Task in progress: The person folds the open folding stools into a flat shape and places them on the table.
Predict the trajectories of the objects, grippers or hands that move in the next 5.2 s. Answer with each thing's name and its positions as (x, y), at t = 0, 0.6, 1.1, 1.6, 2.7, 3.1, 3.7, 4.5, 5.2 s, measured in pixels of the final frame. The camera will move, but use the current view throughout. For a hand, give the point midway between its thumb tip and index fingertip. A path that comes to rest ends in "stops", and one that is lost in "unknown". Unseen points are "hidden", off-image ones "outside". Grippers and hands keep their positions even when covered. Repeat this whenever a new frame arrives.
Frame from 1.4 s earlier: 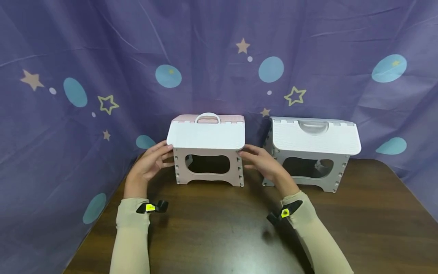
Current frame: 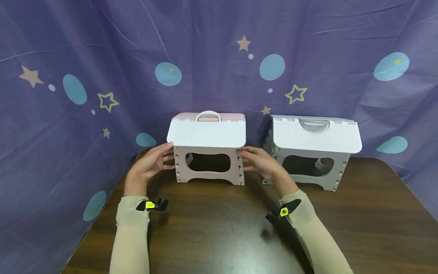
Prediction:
left hand: (172, 144) (172, 146) (172, 147) (171, 149) (173, 151) (174, 152) stops
right hand: (234, 151) (234, 152) (234, 154) (235, 155) (236, 157) stops

